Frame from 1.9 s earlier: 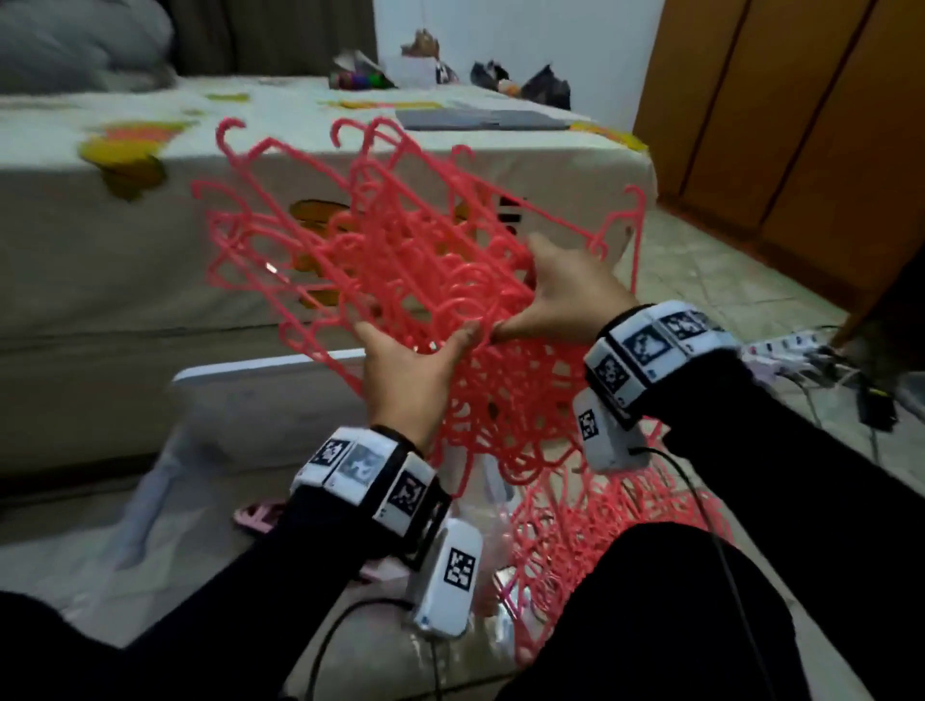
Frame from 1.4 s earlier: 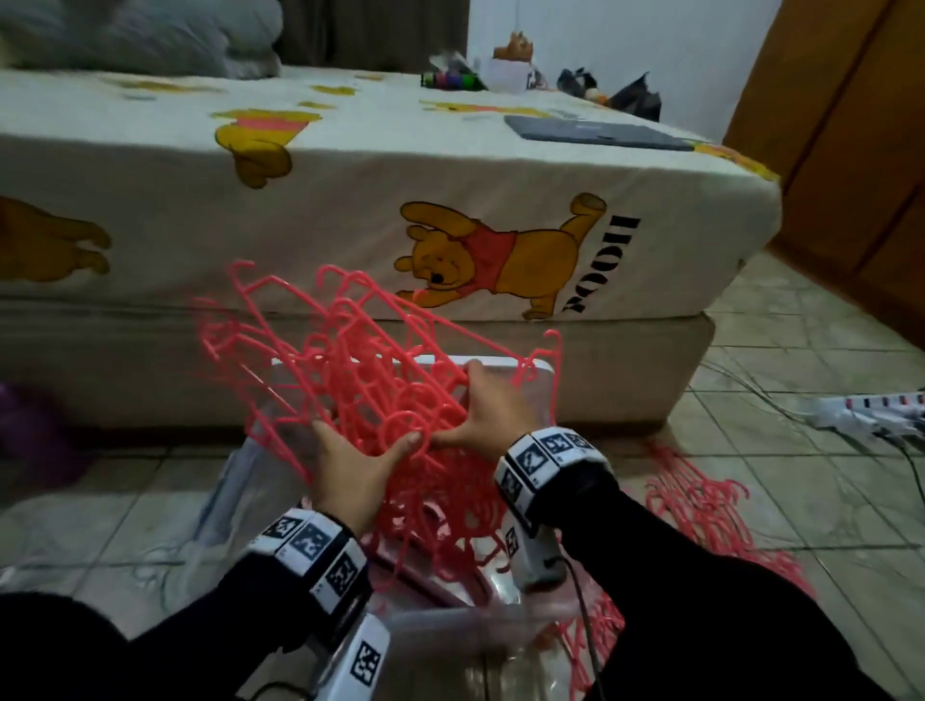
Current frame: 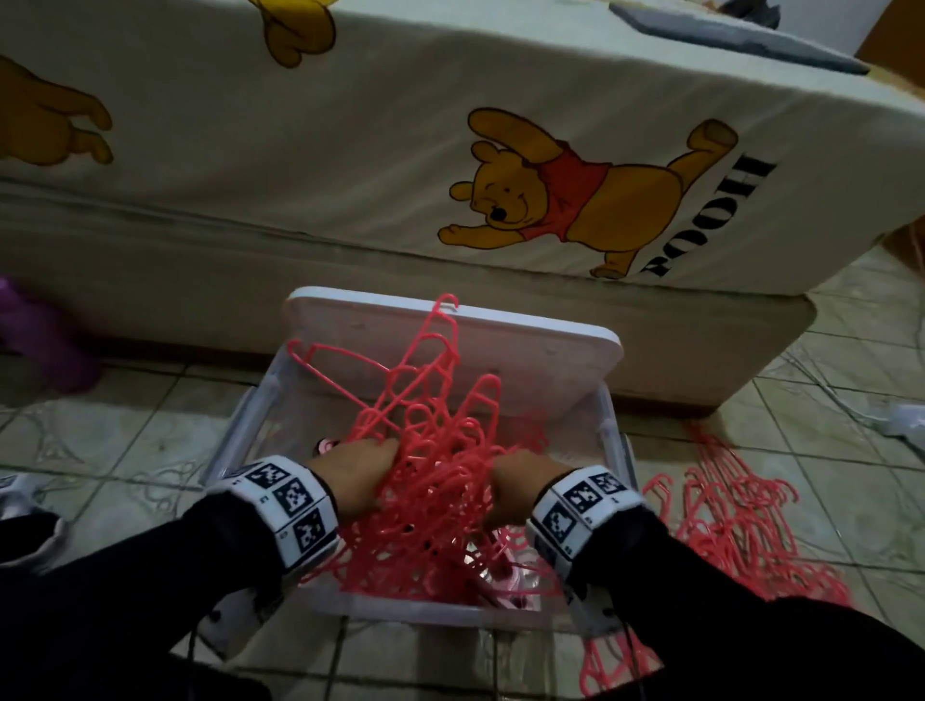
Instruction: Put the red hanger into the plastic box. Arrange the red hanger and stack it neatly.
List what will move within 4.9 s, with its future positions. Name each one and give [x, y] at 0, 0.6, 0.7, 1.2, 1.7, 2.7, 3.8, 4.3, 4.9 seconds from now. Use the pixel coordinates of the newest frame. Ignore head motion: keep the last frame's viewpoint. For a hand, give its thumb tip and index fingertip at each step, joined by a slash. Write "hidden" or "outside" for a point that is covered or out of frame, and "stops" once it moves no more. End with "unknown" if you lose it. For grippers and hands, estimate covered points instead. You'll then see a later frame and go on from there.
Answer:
tangled bunch of red hangers: [426, 484] [446, 490] [443, 491] [435, 496] [424, 512] stops
neat stack of red hangers: hidden hidden hidden [387, 368] [387, 345] [415, 330] [405, 311] [422, 342] [440, 355]
red plastic hanger: hidden hidden hidden hidden hidden hidden [416, 344] [416, 375] [446, 365]
left hand: [388, 494]/[393, 457] [406, 459]/[407, 453] [403, 438]/[417, 439] [398, 386]/[415, 373] [395, 362]/[410, 368] [409, 376]/[415, 365] [377, 251]/[389, 298] [404, 296]/[407, 331] [432, 338]/[424, 347]
right hand: [482, 520]/[490, 494] [480, 433]/[489, 414] [479, 431]/[481, 419] [493, 398]/[505, 394] [460, 381]/[460, 362] [401, 461]/[415, 420] [568, 315]/[570, 310] [502, 366]/[494, 351] [498, 358]/[497, 352]

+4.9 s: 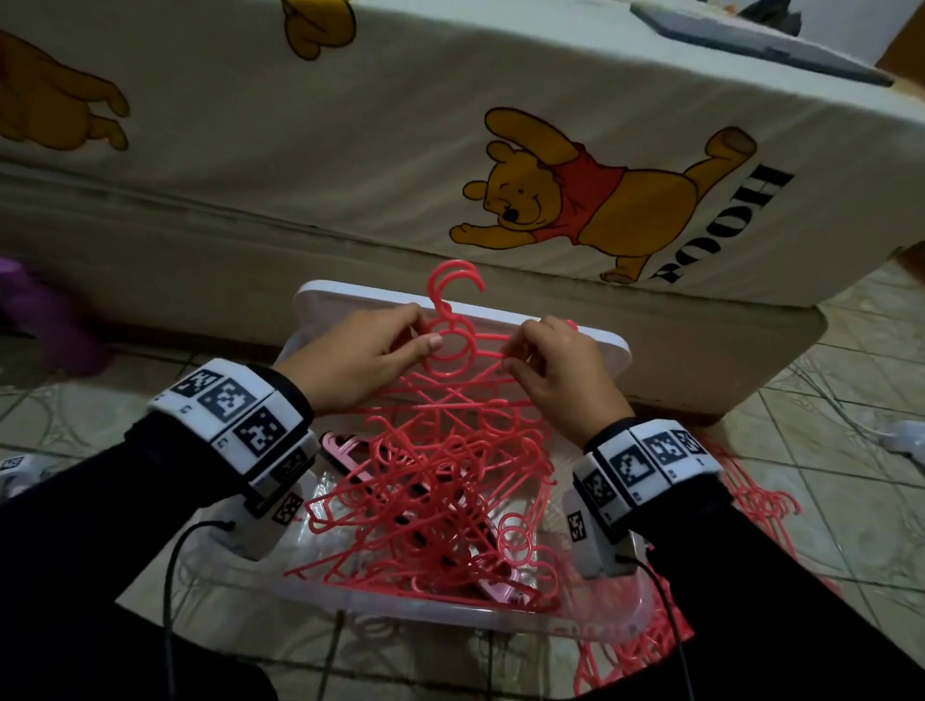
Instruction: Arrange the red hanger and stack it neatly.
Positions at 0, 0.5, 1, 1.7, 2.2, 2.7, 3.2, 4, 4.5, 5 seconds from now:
neat stack of red hangers: [448, 354] [454, 358] [386, 295] [374, 253] [408, 292] [410, 282] [450, 343] [458, 344] [445, 335] [460, 335]
red plastic hanger: hidden hidden [489, 390] [515, 359] [466, 396] [467, 403] [457, 440] [446, 451] [450, 445] [451, 430]
left hand: [442, 337]/[433, 346] [449, 342]/[425, 348] [378, 274]/[358, 286] [349, 232]/[351, 247] [391, 276]/[380, 289] [390, 267]/[390, 275] [482, 384]/[465, 344] [458, 372]/[453, 358] [452, 354]/[441, 318] [467, 355]/[454, 324]
right hand: [506, 359]/[506, 353] [498, 355]/[500, 345] [514, 419]/[522, 409] [534, 327]/[534, 329] [506, 354]/[504, 351] [506, 352]/[496, 315] [473, 352]/[480, 325] [494, 370]/[503, 364] [482, 423]/[484, 441] [489, 408]/[481, 415]

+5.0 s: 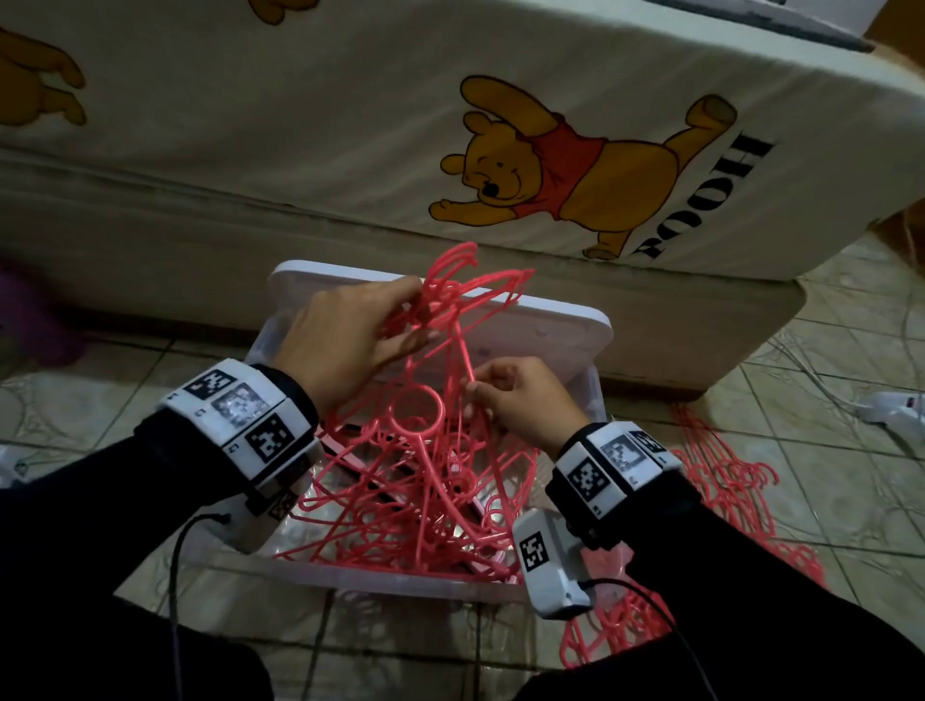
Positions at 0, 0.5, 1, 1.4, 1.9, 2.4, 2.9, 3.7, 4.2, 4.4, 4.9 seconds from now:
neat stack of red hangers: [437, 311] [431, 304] [381, 287] [395, 282] [423, 305] [419, 264] [412, 222] [363, 231] [365, 229] [404, 272] [431, 313]
red plastic hanger: [431, 408] [429, 371] [419, 326] [439, 310] [466, 322] [428, 271] hidden hidden hidden hidden hidden
red plastic hanger: hidden hidden hidden hidden hidden [362, 391] [365, 399] [461, 364] [462, 380] [463, 351] [440, 324]
left hand: [444, 331]/[431, 300] [436, 320]/[425, 307] [412, 304]/[371, 299] [427, 277]/[382, 293] [432, 292]/[417, 296] [412, 250]/[414, 254] [386, 202]/[394, 215] [360, 221]/[352, 216] [347, 219]/[358, 226] [389, 270]/[397, 263] [425, 315]/[426, 298]
right hand: [469, 385]/[462, 393] [477, 337]/[486, 322] [469, 349]/[469, 342] [450, 346]/[455, 340] [473, 352]/[474, 345] [440, 378]/[430, 367] [368, 391]/[366, 379] [482, 354]/[484, 348] [489, 337]/[480, 319] [476, 326]/[479, 308] [470, 291]/[485, 277]

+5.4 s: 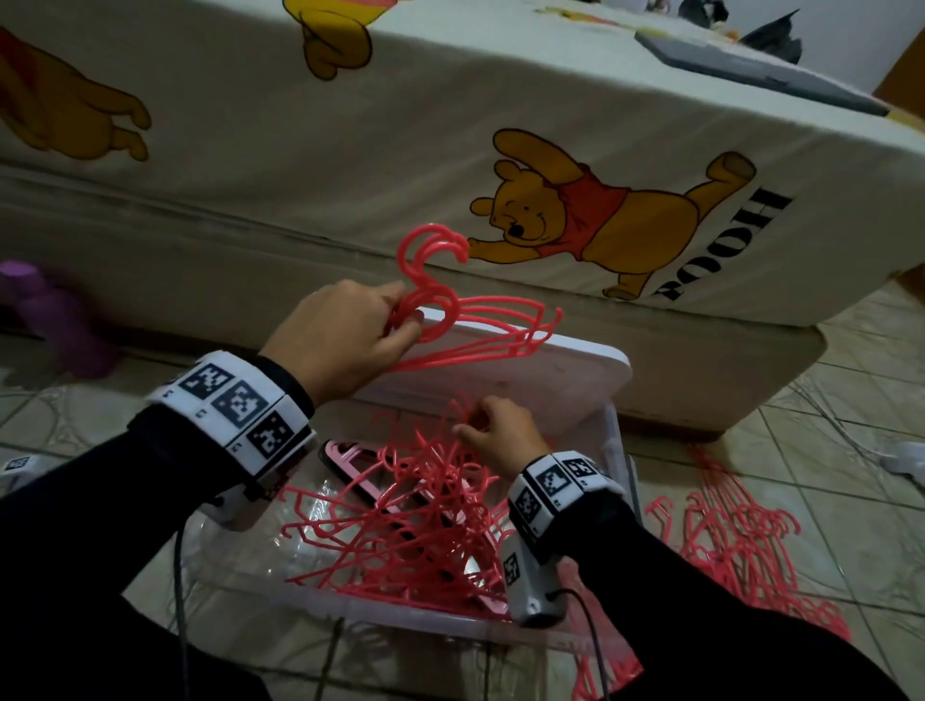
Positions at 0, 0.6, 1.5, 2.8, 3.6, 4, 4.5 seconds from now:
neat stack of red hangers: [431, 325] [400, 285] [422, 308] [430, 350] [450, 381] [411, 354] [414, 351]
red plastic hanger: [465, 441] [547, 407] [483, 365] [478, 360] hidden hidden hidden
left hand: [426, 317]/[415, 306] [402, 296]/[393, 252] [441, 290]/[424, 308] [463, 335]/[447, 349] [445, 368]/[431, 370] [401, 327]/[386, 325] [410, 338]/[401, 310]
right hand: [453, 428]/[469, 427] [573, 312]/[560, 309] [603, 303]/[596, 299] [540, 355]/[540, 344] [505, 392]/[486, 370] [530, 411]/[536, 397] [465, 482]/[470, 458]

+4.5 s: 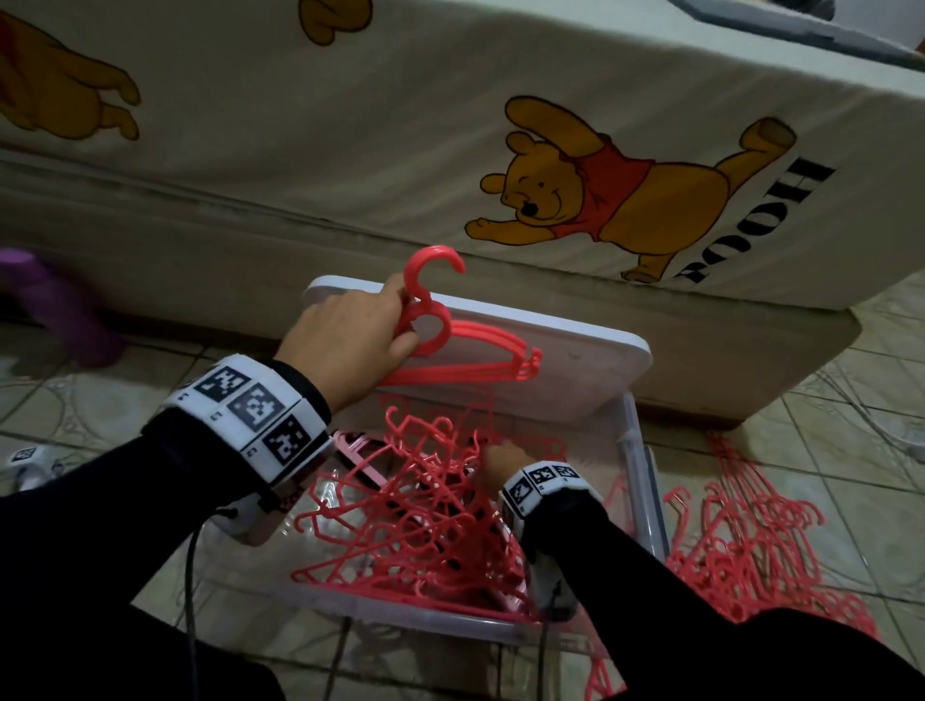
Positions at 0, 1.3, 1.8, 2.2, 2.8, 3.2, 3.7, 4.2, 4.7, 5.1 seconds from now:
neat stack of red hangers: [422, 340] [423, 324] [427, 318] [455, 343] [438, 345] [430, 339] [420, 272] [389, 248] [443, 307] [436, 318]
red plastic hanger: [484, 455] [474, 453] [480, 378] [464, 351] hidden hidden hidden hidden hidden hidden
red plastic hanger: hidden hidden hidden hidden [464, 508] [467, 471] [472, 438] [475, 395] [465, 341] hidden
left hand: [418, 326]/[408, 295] [420, 301]/[406, 286] [457, 308]/[434, 299] [446, 344]/[435, 322] [435, 339]/[418, 325] [424, 330]/[408, 315] [419, 277]/[406, 263] [393, 258]/[372, 231] [458, 312]/[432, 303] [436, 319]/[418, 292]
right hand: [476, 473]/[481, 448] [465, 456]/[443, 460] [505, 366]/[499, 355] [506, 342]/[515, 338] [474, 567]/[466, 559] [465, 501]/[445, 493] [471, 445]/[468, 432] [509, 398]/[511, 369] [493, 342]/[491, 333] [503, 339]/[515, 337]

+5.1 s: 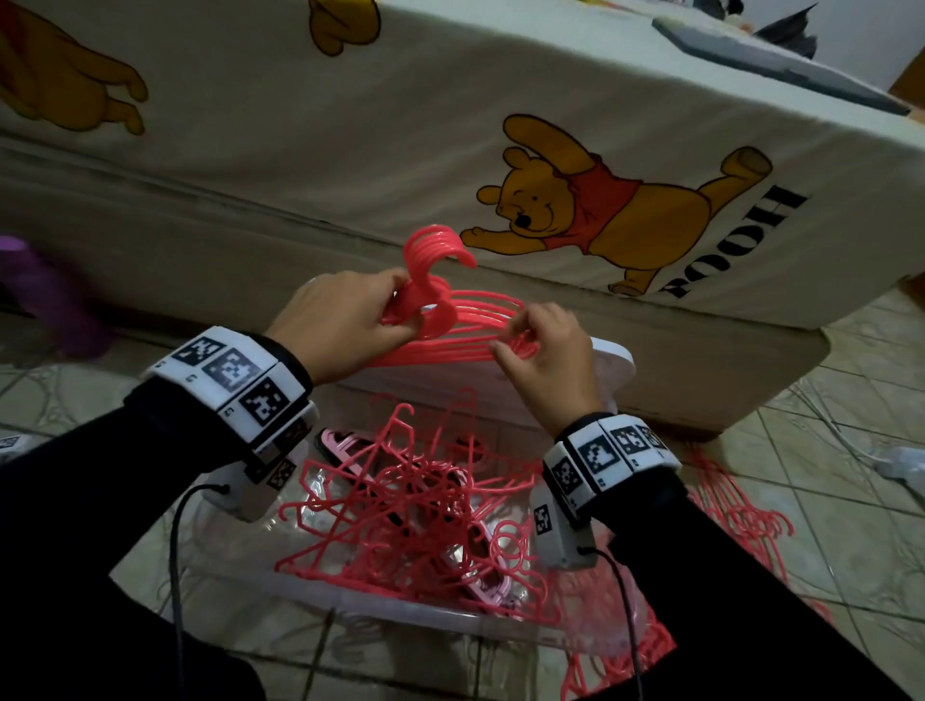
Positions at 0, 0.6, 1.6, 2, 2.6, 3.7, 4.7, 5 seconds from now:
neat stack of red hangers: [431, 321] [427, 326] [428, 321] [429, 324] [405, 284] [419, 291] [415, 266] [421, 274]
red plastic hanger: hidden hidden [459, 485] [449, 480] [435, 430] [438, 381] [425, 354] [429, 364]
left hand: [431, 322]/[414, 295] [432, 325]/[412, 302] [437, 329]/[406, 305] [439, 328]/[408, 308] [409, 294]/[385, 263] [438, 279]/[410, 283] [402, 243]/[390, 273] [411, 254]/[402, 280]
right hand: [494, 344]/[506, 342] [438, 481]/[436, 482] [499, 511]/[491, 512] [480, 493]/[464, 488] [523, 438]/[485, 410] [507, 430]/[503, 429] [486, 470]/[476, 467] [460, 430]/[462, 395]

